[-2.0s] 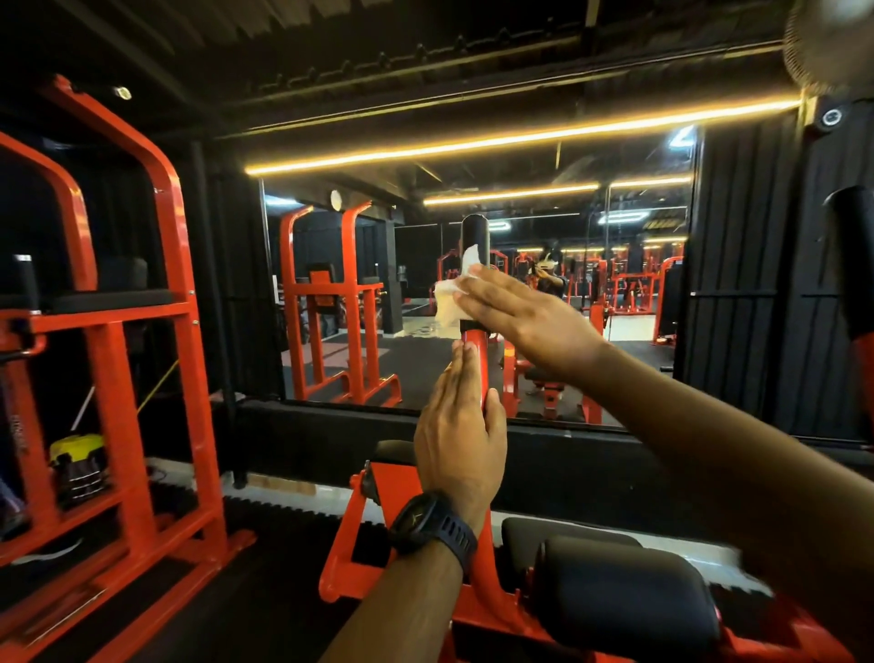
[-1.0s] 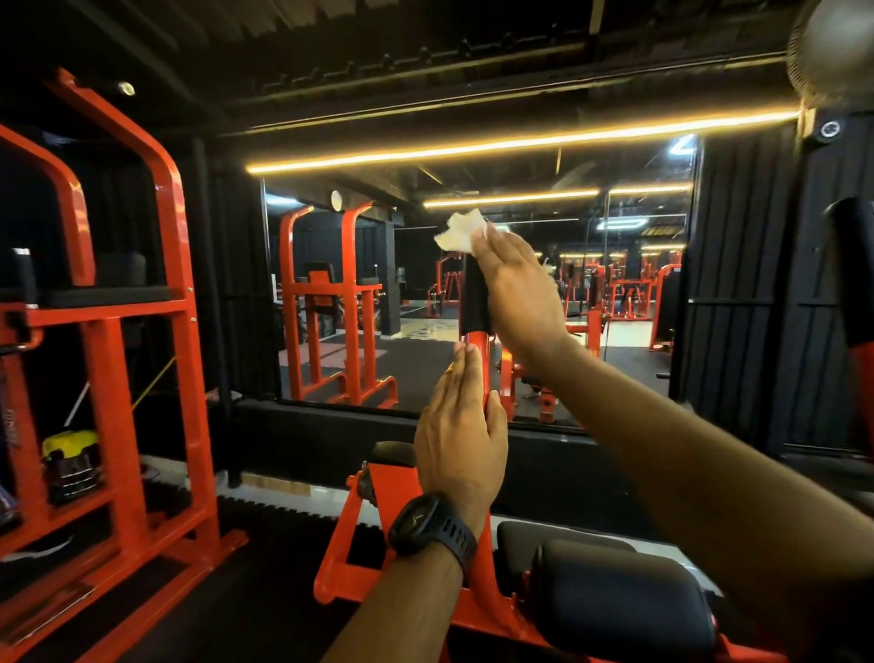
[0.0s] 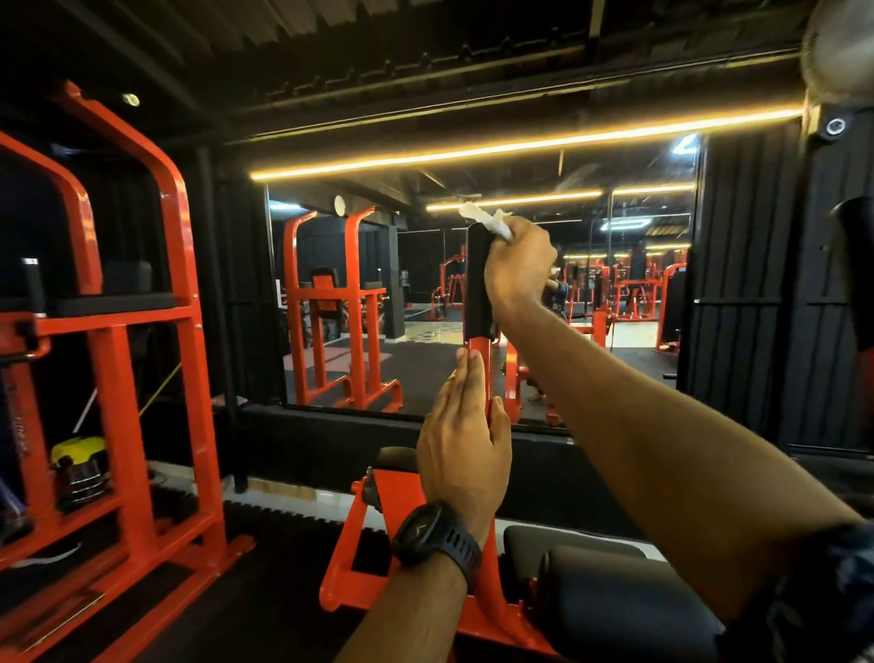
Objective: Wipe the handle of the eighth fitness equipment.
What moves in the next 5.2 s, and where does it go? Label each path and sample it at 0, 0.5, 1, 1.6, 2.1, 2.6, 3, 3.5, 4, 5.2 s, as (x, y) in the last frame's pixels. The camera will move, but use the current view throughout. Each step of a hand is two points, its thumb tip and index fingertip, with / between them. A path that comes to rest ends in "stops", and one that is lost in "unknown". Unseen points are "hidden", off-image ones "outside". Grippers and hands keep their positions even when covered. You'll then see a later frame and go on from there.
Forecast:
white cleaning wipe: (486, 220) (463, 304) (479, 261) (478, 259) (484, 286) (485, 317) (479, 307) (458, 294) hidden (504, 245)
right hand: (502, 235)/(495, 220) (470, 299)/(450, 268) (490, 269)/(493, 240) (498, 277)/(493, 254) (502, 286)/(488, 301) (489, 340)/(479, 317) (493, 330)/(473, 303) (511, 310)/(468, 290) (479, 281)/(443, 265) (496, 268)/(484, 252)

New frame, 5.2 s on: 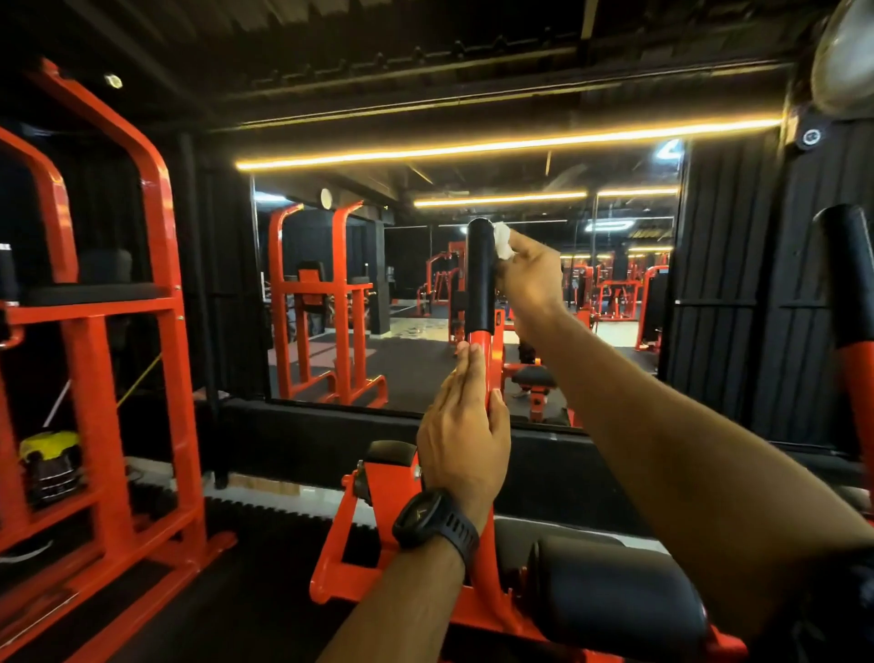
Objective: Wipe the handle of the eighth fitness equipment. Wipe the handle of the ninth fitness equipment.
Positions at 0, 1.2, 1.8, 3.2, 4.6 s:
white cleaning wipe: (503, 241) (473, 292) (468, 242) hidden hidden
right hand: (494, 263)/(483, 247) (468, 317)/(461, 292) (484, 274)/(460, 234) unknown

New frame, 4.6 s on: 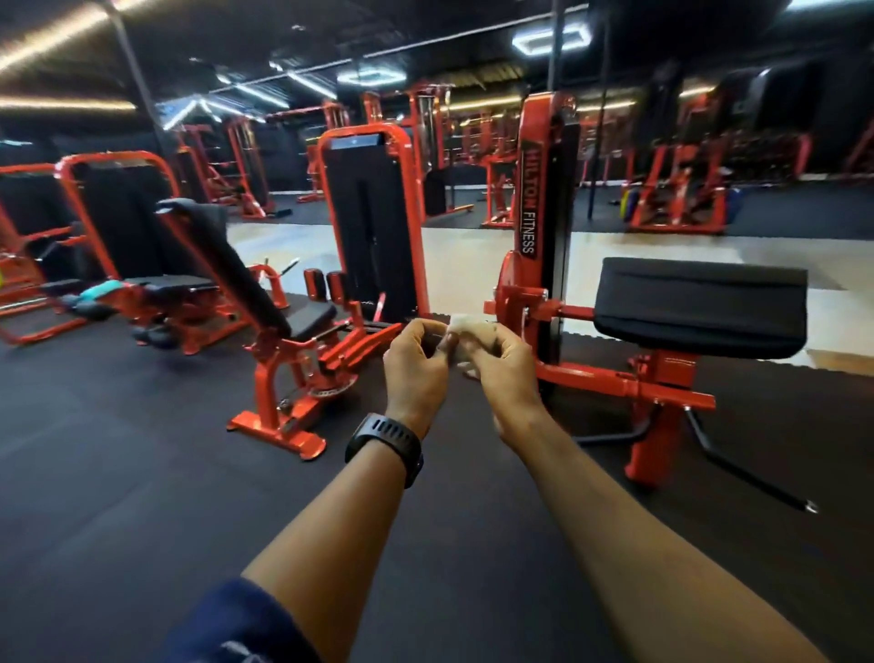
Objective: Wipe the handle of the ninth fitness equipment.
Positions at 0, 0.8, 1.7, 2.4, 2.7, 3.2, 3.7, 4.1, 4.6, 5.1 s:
white cleaning wipe: (471, 331) (405, 281) (528, 311) (603, 378) (631, 396) (648, 410) (653, 405) (657, 412) (650, 415) (654, 402)
left hand: (451, 337)/(450, 336) (394, 284)/(393, 283) (519, 311)/(519, 311) (598, 375)/(597, 377) (616, 391)/(634, 390) (618, 398)/(648, 391) stops
right hand: (461, 341)/(457, 329) (402, 289)/(402, 277) (525, 314)/(530, 306) (603, 374)/(605, 375) (630, 393)/(632, 394) (645, 413)/(651, 411) (650, 410)/(660, 407) (655, 416)/(659, 415) (639, 420)/(643, 417) (648, 405)/(646, 407)

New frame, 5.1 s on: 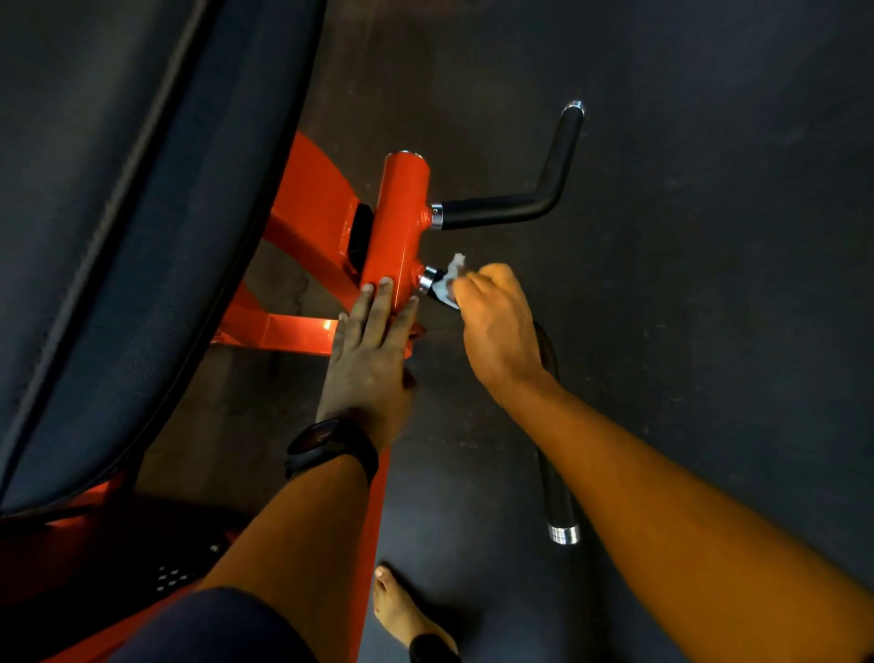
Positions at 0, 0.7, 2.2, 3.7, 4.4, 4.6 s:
white cleaning wipe: (449, 280) (464, 277) (459, 279) (483, 286) (468, 286) (502, 298)
right hand: (461, 296)/(462, 304) (475, 273)/(469, 273) (476, 281)/(472, 288) (487, 316)/(478, 302) (492, 296)/(477, 283) (518, 300)/(505, 294)

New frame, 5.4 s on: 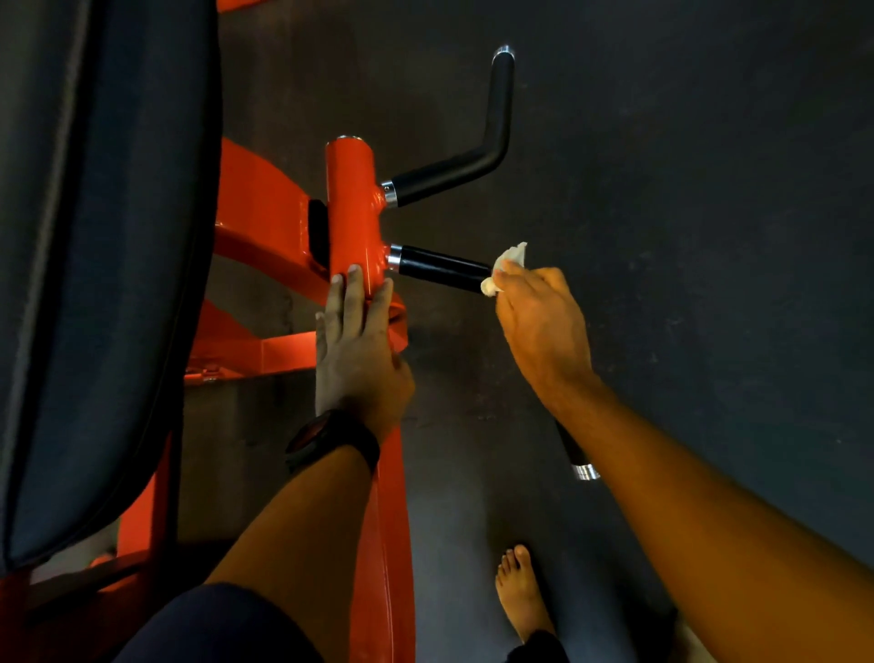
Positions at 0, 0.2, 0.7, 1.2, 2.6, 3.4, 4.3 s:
white cleaning wipe: (505, 267) (519, 277) (504, 290) (480, 283) (511, 276) (457, 266) (534, 318)
left hand: (388, 350)/(378, 273) (398, 354)/(382, 271) (411, 364)/(425, 292) (415, 369)/(428, 298) (405, 356)/(421, 291) (406, 353)/(416, 292) (417, 370)/(428, 295)
right hand: (507, 298)/(502, 274) (516, 322)/(510, 295) (519, 301)/(513, 285) (492, 298)/(487, 284) (507, 307)/(502, 303) (457, 289)/(454, 284) (535, 328)/(541, 342)

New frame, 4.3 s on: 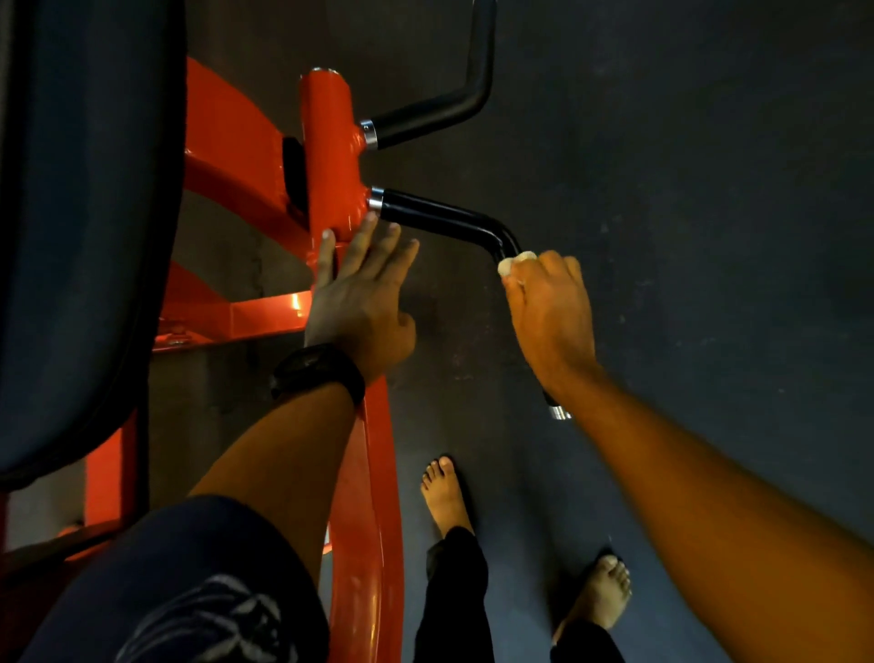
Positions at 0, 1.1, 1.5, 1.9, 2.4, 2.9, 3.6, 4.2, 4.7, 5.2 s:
white cleaning wipe: (513, 262) (518, 256) (521, 233) (526, 252) (487, 259) (509, 263) (507, 253) (526, 264) (522, 270) (514, 274)
left hand: (399, 313)/(409, 238) (414, 319)/(409, 256) stops
right hand: (515, 272)/(520, 287) (517, 273)/(518, 279) (526, 231)/(519, 247) (533, 252)/(529, 277) (514, 308)/(499, 286) (510, 292)/(512, 287) (505, 273)/(513, 240) (541, 285)/(530, 285) (516, 280)/(518, 296) (510, 299)/(501, 279)

